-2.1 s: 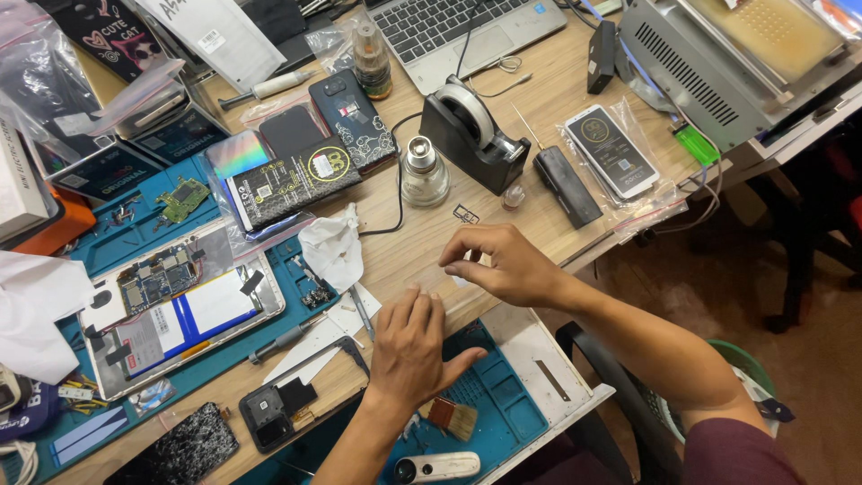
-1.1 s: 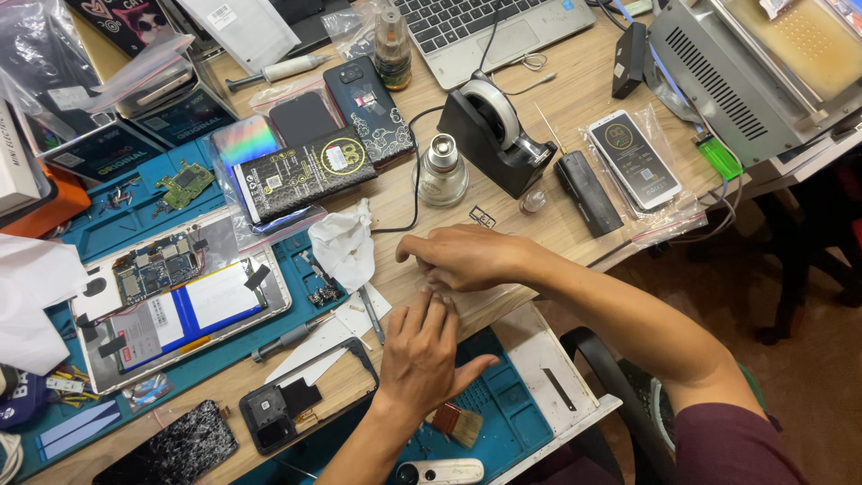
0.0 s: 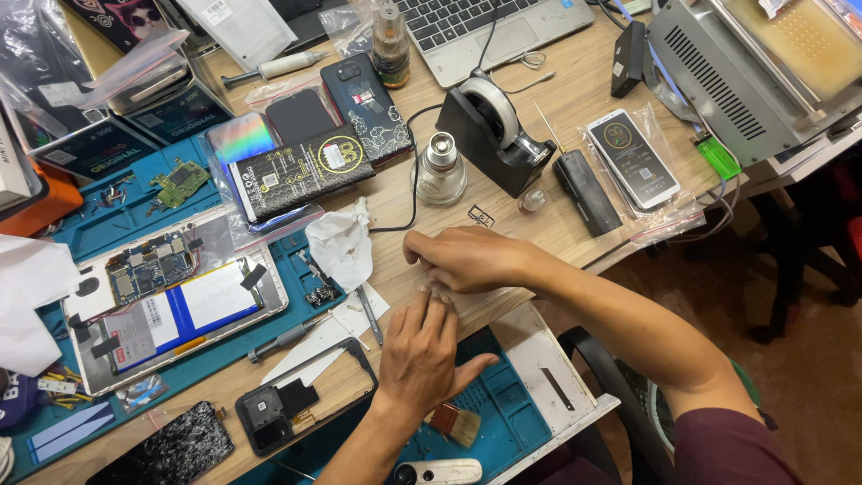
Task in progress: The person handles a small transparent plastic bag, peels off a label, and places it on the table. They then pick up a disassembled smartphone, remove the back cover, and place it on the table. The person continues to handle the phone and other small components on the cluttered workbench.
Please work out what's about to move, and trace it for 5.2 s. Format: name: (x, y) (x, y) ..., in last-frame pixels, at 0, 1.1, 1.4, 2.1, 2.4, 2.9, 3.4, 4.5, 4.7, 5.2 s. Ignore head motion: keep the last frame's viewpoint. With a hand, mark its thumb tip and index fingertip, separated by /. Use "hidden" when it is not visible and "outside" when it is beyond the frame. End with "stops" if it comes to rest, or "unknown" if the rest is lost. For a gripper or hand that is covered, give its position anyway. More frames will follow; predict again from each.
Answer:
left hand: (502, 356)/(448, 302) (498, 355)/(444, 322) (499, 357)/(447, 304) stops
right hand: (438, 276)/(420, 261) (426, 289)/(414, 251) (426, 279)/(424, 238) (429, 276)/(442, 258) (439, 281)/(438, 261) (463, 280)/(450, 278) (432, 279)/(458, 283) (463, 280)/(448, 275) (451, 286)/(441, 283) (455, 289)/(433, 284)

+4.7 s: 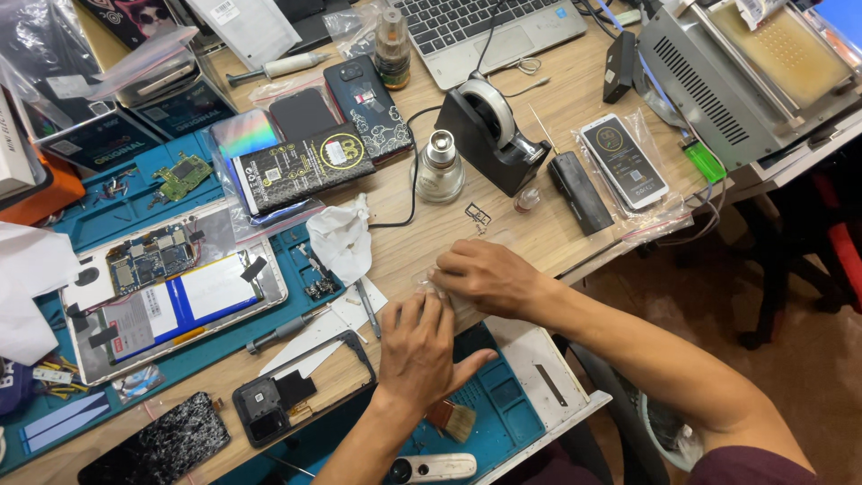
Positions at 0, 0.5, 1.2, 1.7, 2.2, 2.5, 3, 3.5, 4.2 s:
transparent phone back cover with labels: (448, 294) (452, 295) (455, 297) (455, 298) (449, 295) (450, 295) (457, 291) (465, 284) (464, 281)
left hand: (499, 350)/(441, 299) (499, 348)/(442, 295) (500, 351)/(442, 312) (499, 355)/(444, 300) (498, 355)/(443, 301) (500, 357)/(443, 303) (505, 356)/(448, 302) (502, 350)/(452, 301) (448, 302)/(428, 273)
right hand: (448, 279)/(438, 276) (451, 283)/(430, 278) (444, 286)/(417, 282) (453, 288)/(434, 278) (451, 285)/(454, 284) (457, 284)/(447, 281) (462, 280)/(463, 286) (481, 290)/(468, 285) (478, 318)/(477, 297)

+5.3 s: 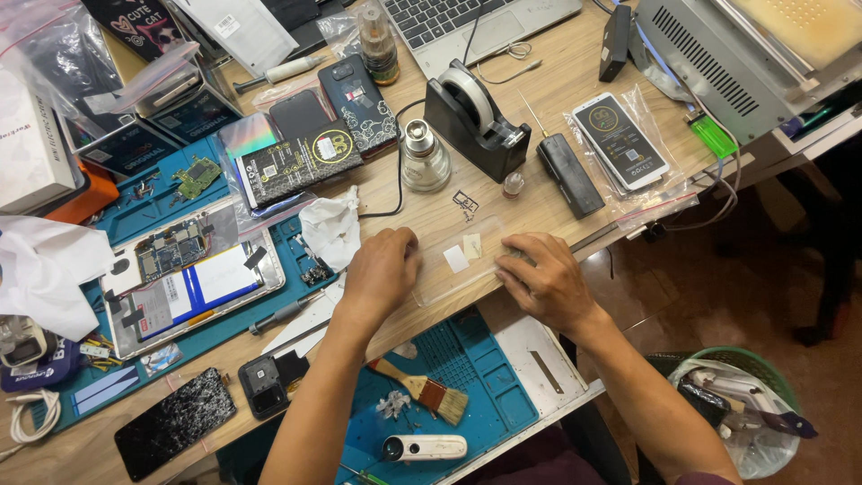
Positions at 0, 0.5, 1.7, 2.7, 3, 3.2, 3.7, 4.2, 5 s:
transparent phone back cover with labels: (454, 265) (454, 266) (469, 275) (442, 260) (440, 259) (441, 258) (442, 258) (439, 260) (435, 262)
left hand: (414, 258)/(413, 249) (418, 258)/(415, 257) (425, 277)/(422, 283) (422, 304)/(411, 281) (407, 296)/(407, 277) (409, 300)/(405, 277) (411, 300)/(411, 280) (418, 298)/(412, 279) (414, 289)/(420, 276)
right hand: (498, 269)/(498, 264) (496, 268)/(496, 264) (487, 309)/(504, 285) (466, 298)/(479, 260) (464, 295)/(475, 253) (467, 294)/(477, 250) (465, 289)/(476, 245) (462, 293)/(472, 247) (462, 286)/(467, 243)

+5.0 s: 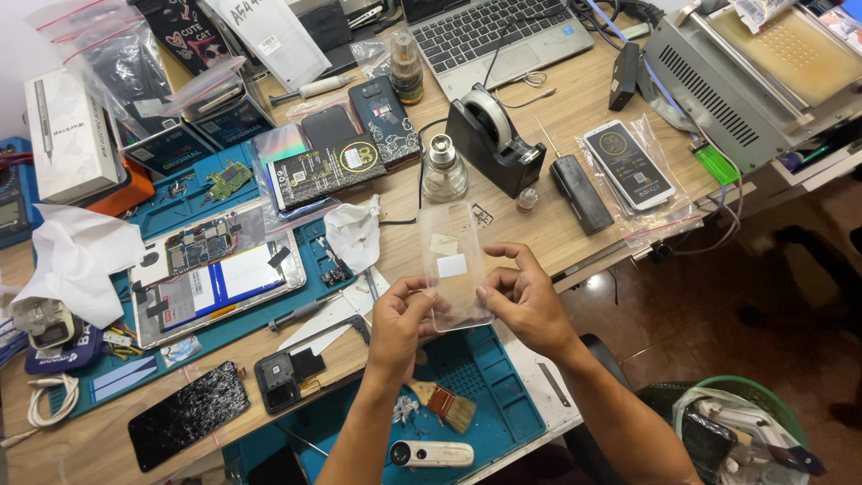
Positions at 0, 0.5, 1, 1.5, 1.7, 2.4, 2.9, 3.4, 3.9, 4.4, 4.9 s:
transparent phone back cover with labels: (454, 267) (424, 274) (435, 285) (414, 299) (413, 299) (438, 300) (449, 288) (463, 282) (474, 278) stops
left hand: (433, 290)/(438, 280) (438, 295)/(433, 289) (409, 291)/(410, 261) (344, 296)/(400, 246) (344, 296)/(401, 247) (386, 290)/(357, 257) (439, 284)/(437, 263) (469, 299)/(462, 271) (468, 299)/(481, 269) (470, 301)/(478, 262) (474, 299)/(479, 260)
right hand: (480, 290)/(485, 250) (473, 297)/(484, 251) (486, 293)/(490, 284) (474, 316)/(469, 329) (473, 316)/(469, 327) (479, 292)/(477, 286) (470, 277)/(465, 251) (488, 276)/(482, 267) (501, 271)/(497, 266) (507, 270)/(490, 260) (500, 269)/(482, 260)

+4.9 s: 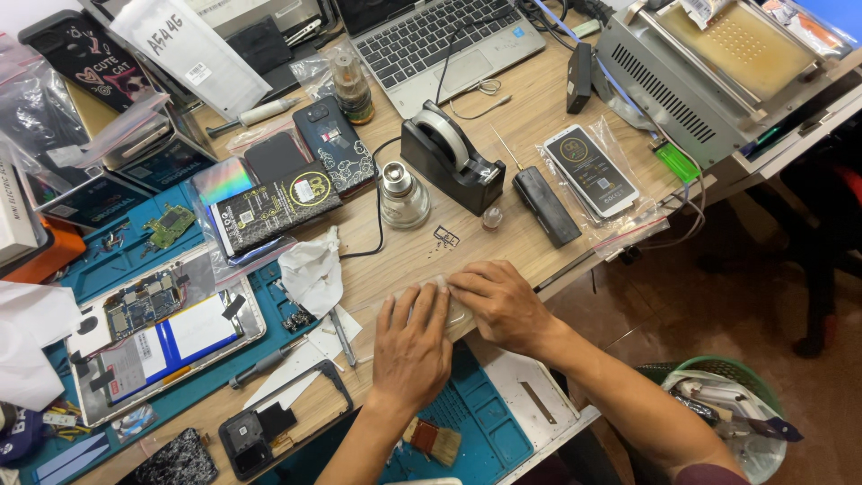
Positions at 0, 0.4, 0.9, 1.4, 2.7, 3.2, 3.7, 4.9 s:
transparent phone back cover with labels: (442, 303) (444, 304) (438, 311) (433, 307) (432, 319) stops
left hand: (444, 333)/(445, 290) (445, 331)/(446, 288) (444, 327)/(448, 290) (428, 297)/(437, 269) (431, 296)/(443, 292) (435, 295)/(443, 286) (436, 295)/(442, 290) (435, 300)/(439, 294)
right hand: (467, 297)/(448, 289) (471, 296)/(456, 292) (458, 319)/(452, 295) (446, 325)/(454, 295) (444, 327)/(449, 305) (438, 341)/(448, 304) (442, 340)/(449, 303) (496, 181)/(498, 174)

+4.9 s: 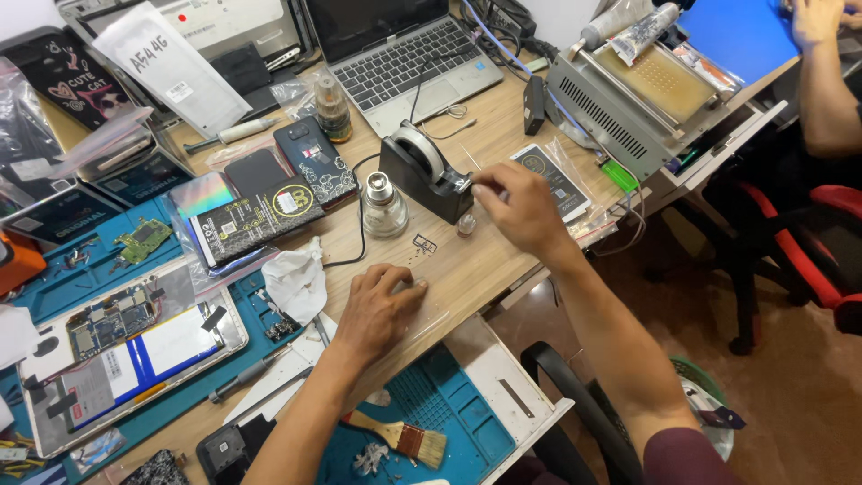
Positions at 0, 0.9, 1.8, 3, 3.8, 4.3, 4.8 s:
small piece of clear tape: hidden (472, 185) (428, 289) stops
right hand: (472, 188)/(474, 183) (472, 194)/(473, 194) (436, 292)/(429, 286) (424, 299)/(435, 274) (429, 290)/(440, 272) (435, 290)/(452, 276) (458, 302)/(427, 293)

